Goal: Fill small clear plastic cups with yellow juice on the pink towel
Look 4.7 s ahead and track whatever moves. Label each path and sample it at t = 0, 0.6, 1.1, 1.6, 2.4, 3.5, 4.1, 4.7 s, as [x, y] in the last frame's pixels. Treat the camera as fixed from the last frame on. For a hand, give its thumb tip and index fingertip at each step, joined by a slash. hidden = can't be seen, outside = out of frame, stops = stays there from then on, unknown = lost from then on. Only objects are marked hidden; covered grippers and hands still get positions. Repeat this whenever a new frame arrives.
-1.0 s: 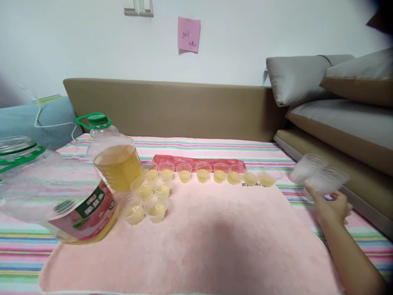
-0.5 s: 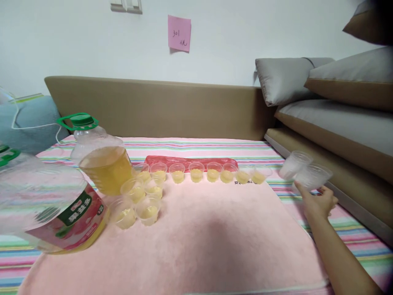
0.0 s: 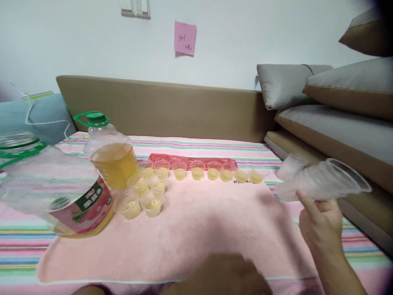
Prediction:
stack of clear plastic cups: [322, 182] [212, 215] [210, 215] [219, 221] [220, 221] [210, 219] [189, 216] [191, 215]
single clear plastic cup: hidden hidden hidden hidden hidden [245, 196] [223, 209] [224, 214]
right hand: [295, 191]/[305, 186] [205, 229]/[212, 202] [219, 232]/[224, 195] [228, 228]/[234, 188] [231, 228]/[234, 190] [253, 198]/[270, 175] [213, 219]/[220, 185] [211, 233]/[223, 187]

